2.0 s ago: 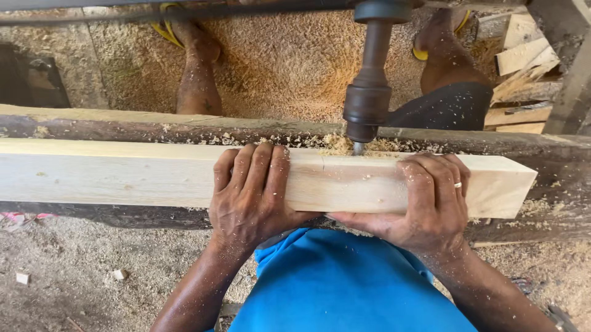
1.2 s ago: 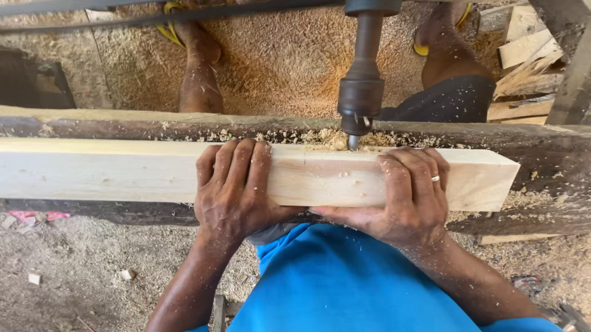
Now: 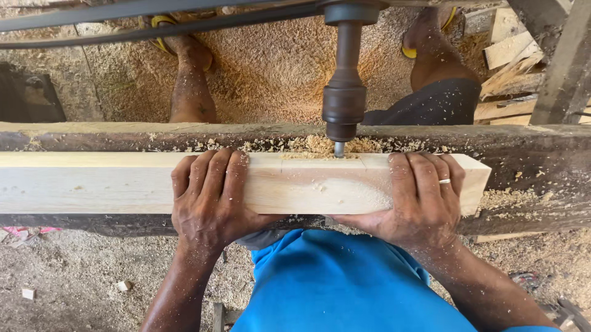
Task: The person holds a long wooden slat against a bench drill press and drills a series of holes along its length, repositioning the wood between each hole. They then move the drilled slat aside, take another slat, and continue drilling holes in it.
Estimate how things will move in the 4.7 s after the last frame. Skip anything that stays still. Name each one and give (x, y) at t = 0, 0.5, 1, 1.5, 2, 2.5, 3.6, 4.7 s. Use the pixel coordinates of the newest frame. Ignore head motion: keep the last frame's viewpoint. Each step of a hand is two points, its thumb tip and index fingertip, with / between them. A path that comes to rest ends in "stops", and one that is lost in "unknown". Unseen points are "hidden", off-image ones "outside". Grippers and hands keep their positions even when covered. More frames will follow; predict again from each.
long pale wooden slat: (235, 183) (224, 185) (230, 186) (236, 186) (289, 190) (220, 196) (241, 192) (274, 183)
left hand: (295, 209)/(237, 156) (271, 206)/(220, 159) (276, 208)/(226, 159) (301, 216)/(244, 158) (355, 222)/(306, 165) (285, 216)/(226, 167) (324, 224)/(275, 162) (369, 220)/(319, 157)
right hand: (332, 211)/(395, 162) (316, 217)/(380, 165) (320, 215)/(379, 168) (357, 227)/(402, 170) (414, 227)/(469, 175) (341, 231)/(389, 170) (358, 227)/(411, 171) (394, 217)/(450, 163)

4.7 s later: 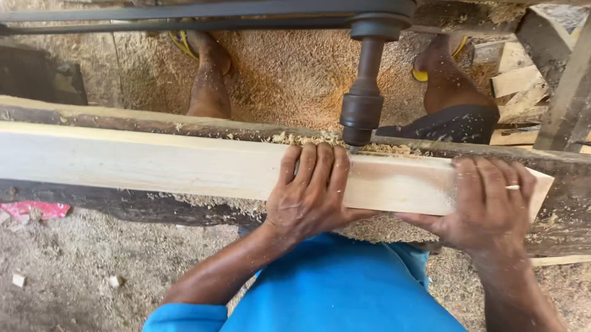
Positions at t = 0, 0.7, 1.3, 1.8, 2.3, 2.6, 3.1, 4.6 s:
long pale wooden slat: (288, 172) (285, 172) (296, 173) (233, 174) (229, 175) (293, 175) (234, 174) (240, 176)
left hand: (378, 215)/(335, 149) (366, 213)/(323, 147) (379, 210)/(332, 147) (305, 202)/(261, 148) (309, 206)/(262, 147) (377, 209)/(332, 145) (318, 207)/(271, 143) (323, 210)/(270, 147)
right hand: (401, 215)/(459, 166) (391, 214)/(448, 163) (397, 215)/(454, 163) (330, 218)/(388, 167) (329, 217)/(388, 165) (396, 217)/(453, 160) (333, 212)/(393, 159) (335, 216)/(385, 165)

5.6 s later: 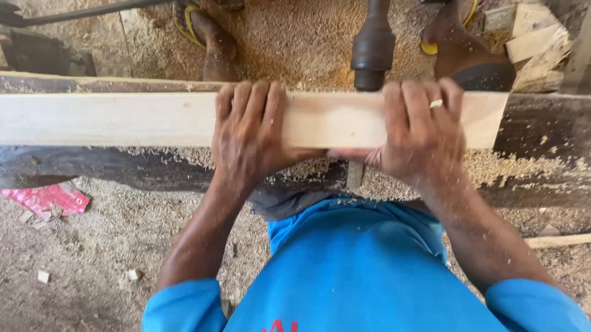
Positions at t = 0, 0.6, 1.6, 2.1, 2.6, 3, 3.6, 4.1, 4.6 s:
long pale wooden slat: (247, 120) (292, 123) (286, 148) (301, 148) (304, 150) (304, 152) (304, 149) (306, 145) (307, 138)
left hand: (323, 147)/(276, 91) (383, 162)/(331, 90) (300, 158)/(292, 120) (321, 153)/(300, 121) (321, 151)/(300, 120) (319, 149)/(300, 120) (322, 147)/(303, 120) (319, 143)/(304, 115) (324, 138)/(307, 105)
right hand: (334, 158)/(391, 91) (391, 163)/(445, 99) (421, 198)/(466, 132) (432, 173)/(479, 137) (434, 173)/(480, 140) (440, 174)/(481, 142) (431, 172)/(480, 138) (433, 161)/(482, 129) (433, 154)/(485, 120)

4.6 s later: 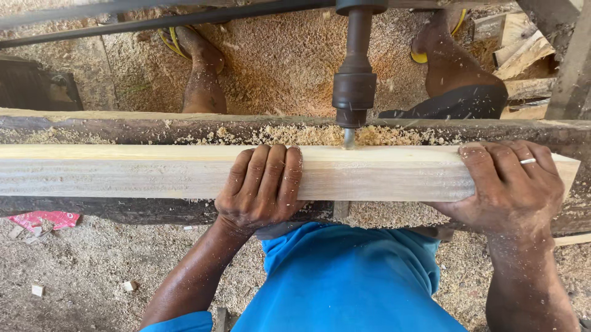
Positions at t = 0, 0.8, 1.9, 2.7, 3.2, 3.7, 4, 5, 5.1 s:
long pale wooden slat: (290, 173) (284, 179) (285, 183) (288, 179) (293, 170) (292, 173) (283, 184) (284, 180) (285, 178)
left hand: (306, 178)/(287, 144) (285, 181)/(277, 147) (308, 187)/(296, 160) (298, 179)/(303, 158) (297, 166)/(302, 142) (299, 168)/(298, 148) (312, 187)/(289, 165) (290, 176)/(290, 157) (292, 175)/(291, 156)
right hand: (419, 185)/(470, 153) (387, 190)/(446, 158) (389, 203)/(437, 170) (392, 195)/(438, 162) (390, 189)/(442, 150) (391, 187)/(445, 154) (381, 207)/(430, 170) (376, 196)/(429, 163) (378, 193)/(427, 161)

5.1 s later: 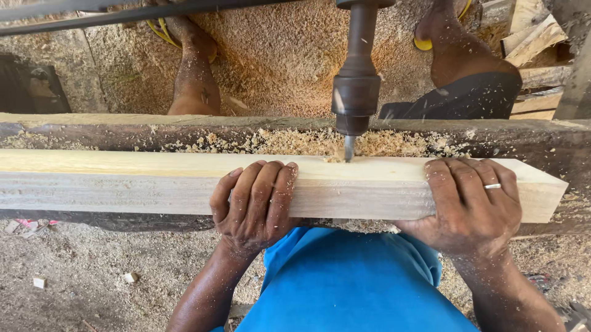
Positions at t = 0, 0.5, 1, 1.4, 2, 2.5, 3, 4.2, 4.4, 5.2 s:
long pale wooden slat: (281, 186) (282, 176) (278, 184) (271, 195) (275, 190) (275, 186) (281, 177) (271, 191) (271, 189) (277, 182)
left hand: (288, 184)/(287, 163) (296, 175)/(289, 150) (293, 182)/(284, 158) (325, 204)/(298, 170) (303, 192)/(308, 168) (302, 185)/(307, 162) (295, 179)/(307, 152) (291, 192)/(294, 171) (290, 188)/(295, 168) (290, 176)/(295, 159)
right hand: (379, 200)/(432, 168) (380, 189)/(438, 153) (375, 203)/(436, 162) (371, 214)/(422, 179) (371, 205)/(423, 173) (370, 203)/(423, 165) (372, 195)/(427, 155) (382, 214)/(437, 176) (381, 210)/(436, 173) (385, 200)/(439, 162)

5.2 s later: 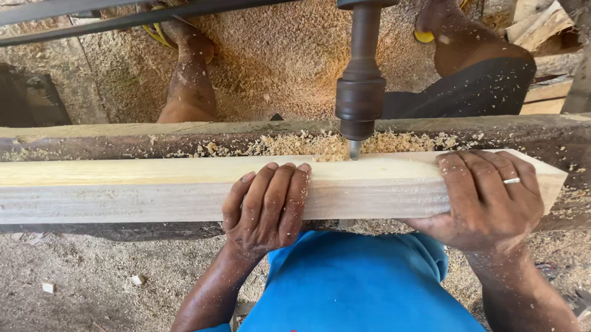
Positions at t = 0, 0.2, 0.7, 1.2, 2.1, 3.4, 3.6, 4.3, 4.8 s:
long pale wooden slat: (283, 187) (284, 183) (278, 201) (269, 197) (274, 190) (269, 198) (268, 195) (271, 190) (275, 179)
left hand: (296, 181)/(301, 163) (298, 176)/(301, 154) (310, 202)/(293, 179) (307, 196)/(286, 171) (301, 191)/(297, 171) (308, 198)/(296, 178) (308, 197)/(294, 180) (294, 190)/(292, 171) (298, 175)/(291, 153)
right hand: (393, 201)/(448, 161) (393, 193)/(453, 150) (380, 217)/(442, 177) (375, 213)/(429, 178) (387, 204)/(443, 162) (385, 218)/(440, 180) (383, 218)/(440, 172) (385, 210)/(441, 166) (387, 191)/(447, 143)

